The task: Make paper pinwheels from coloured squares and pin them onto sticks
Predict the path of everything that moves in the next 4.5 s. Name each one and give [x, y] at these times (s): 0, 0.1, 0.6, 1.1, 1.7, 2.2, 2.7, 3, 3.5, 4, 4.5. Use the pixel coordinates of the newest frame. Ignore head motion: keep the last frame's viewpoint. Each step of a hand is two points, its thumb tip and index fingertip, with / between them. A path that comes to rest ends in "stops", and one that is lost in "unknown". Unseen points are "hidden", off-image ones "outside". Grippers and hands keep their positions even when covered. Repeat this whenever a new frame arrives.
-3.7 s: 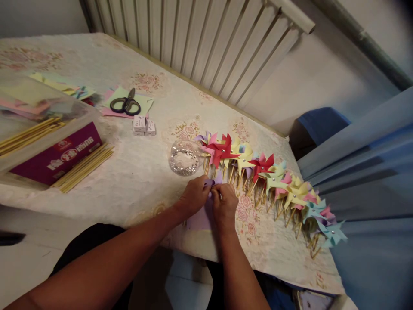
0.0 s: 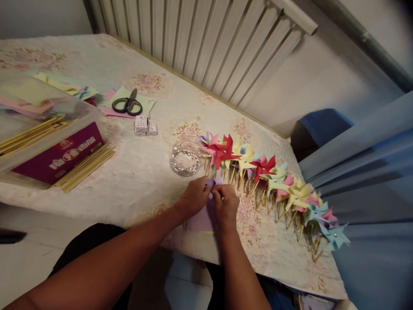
purple paper pinwheel: [213, 182] [213, 182] [213, 182] [213, 184] [215, 187] [215, 189] stops
right hand: [215, 189]/[213, 195] [215, 190]/[213, 194] [216, 189]/[214, 193] [212, 188]/[216, 184] [212, 189]/[212, 187] stops

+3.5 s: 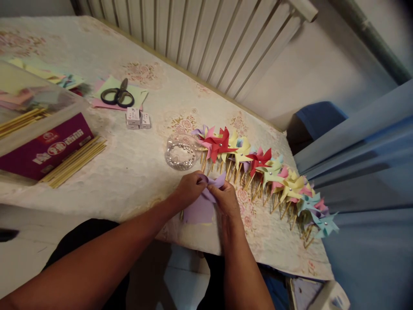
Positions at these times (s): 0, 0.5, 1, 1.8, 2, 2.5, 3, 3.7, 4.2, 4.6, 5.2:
left hand: [204, 183]/[204, 187] [208, 187]/[207, 185] [208, 185]/[207, 184] [210, 185]/[208, 183] [211, 184]/[208, 183] [213, 181]/[207, 180] [212, 183]/[209, 180] [211, 186]/[207, 185] stops
right hand: [207, 185]/[207, 183] [207, 184]/[206, 182] [208, 185]/[207, 183] [208, 185]/[206, 182] [209, 185]/[208, 181] [227, 180]/[225, 179] [224, 184]/[224, 178] [214, 192]/[215, 188] [213, 195]/[213, 192] stops

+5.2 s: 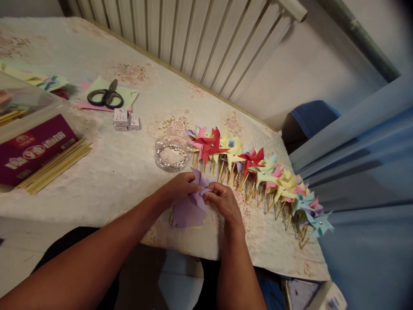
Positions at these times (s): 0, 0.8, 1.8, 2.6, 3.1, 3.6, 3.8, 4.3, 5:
purple paper pinwheel: [200, 188] [201, 188] [202, 183] [203, 183] [202, 183] [204, 183] [204, 184] [205, 184] [207, 181]
left hand: [200, 190]/[200, 188] [201, 191]/[201, 188] [202, 186]/[202, 182] [203, 185]/[199, 184] [202, 187]/[200, 184] [200, 188]/[199, 189] [199, 189]/[200, 190] [204, 190]/[202, 187] [208, 186]/[206, 184]
right hand: [203, 195]/[204, 195] [211, 185]/[212, 182] [210, 186]/[214, 173] [210, 188]/[212, 187] [209, 188]/[210, 187] [208, 187]/[209, 181] [207, 189]/[205, 186] [207, 188]/[205, 185] [206, 184]/[206, 185]

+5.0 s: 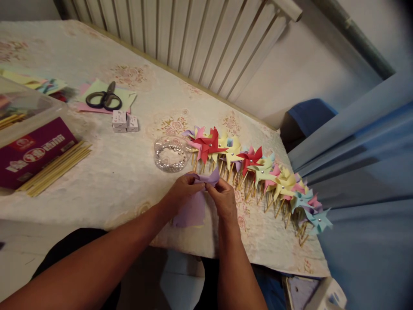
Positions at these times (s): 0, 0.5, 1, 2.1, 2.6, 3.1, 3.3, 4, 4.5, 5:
purple paper pinwheel: [206, 181] [206, 180] [206, 180] [189, 186] [151, 189] [118, 208] [118, 205] [112, 206] [104, 204] [117, 200]
left hand: [207, 185]/[205, 184] [205, 184]/[204, 184] [205, 183]/[203, 184] [190, 187]/[191, 182] [141, 191]/[155, 181] [101, 211]/[121, 197] [105, 207]/[125, 192] [92, 205]/[128, 191] [85, 201]/[118, 192] [102, 200]/[126, 189]
right hand: [206, 184]/[205, 185] [205, 185]/[205, 187] [205, 185]/[206, 187] [211, 205]/[213, 204] [164, 230]/[167, 236] [90, 169]/[87, 173] [80, 165]/[79, 168] [79, 167]/[73, 172] [73, 169]/[77, 172] [77, 169]/[77, 175]

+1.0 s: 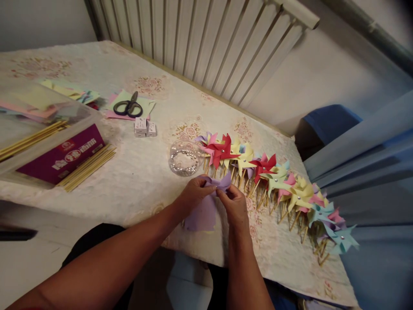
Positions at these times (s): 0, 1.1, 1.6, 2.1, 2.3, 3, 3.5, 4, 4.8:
purple paper pinwheel: [217, 185] [202, 190] [169, 190] [143, 207] [143, 203] [139, 204] [132, 202] [142, 199] [134, 199]
left hand: [217, 188]/[215, 189] [203, 191]/[204, 186] [161, 192]/[172, 183] [130, 207]/[144, 196] [133, 204]/[148, 192] [124, 202]/[151, 191] [119, 198]/[143, 192] [131, 198]/[149, 189] [121, 197]/[144, 189]
right hand: [217, 190]/[217, 192] [222, 211]/[224, 209] [177, 232]/[179, 238] [114, 169]/[111, 172] [106, 165]/[104, 168] [105, 167]/[100, 171] [100, 168]/[103, 171] stops

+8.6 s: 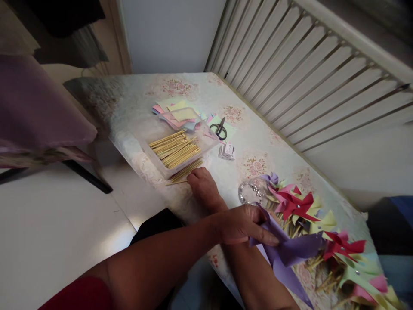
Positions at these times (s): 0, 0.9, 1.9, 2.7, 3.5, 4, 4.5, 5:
purple paper pinwheel: [284, 248] [298, 268] [301, 254] [306, 254] [307, 254] [309, 255] [304, 251] [301, 250]
wooden stick: [186, 181] [219, 191] [307, 256] [321, 253] [317, 257] [307, 250] stops
left hand: [284, 250]/[279, 237] [294, 271]/[289, 254] [302, 249]/[289, 243] [313, 251]/[300, 246] [313, 251]/[302, 247] [317, 252]/[300, 247] [313, 251]/[298, 244] [311, 249]/[292, 237]
right hand: [190, 179]/[188, 182] [216, 194]/[216, 193] [311, 255]/[305, 250] [321, 257]/[316, 243] [320, 256]/[311, 245] [309, 255]/[303, 242] [309, 253]/[300, 241] [304, 256]/[301, 244]

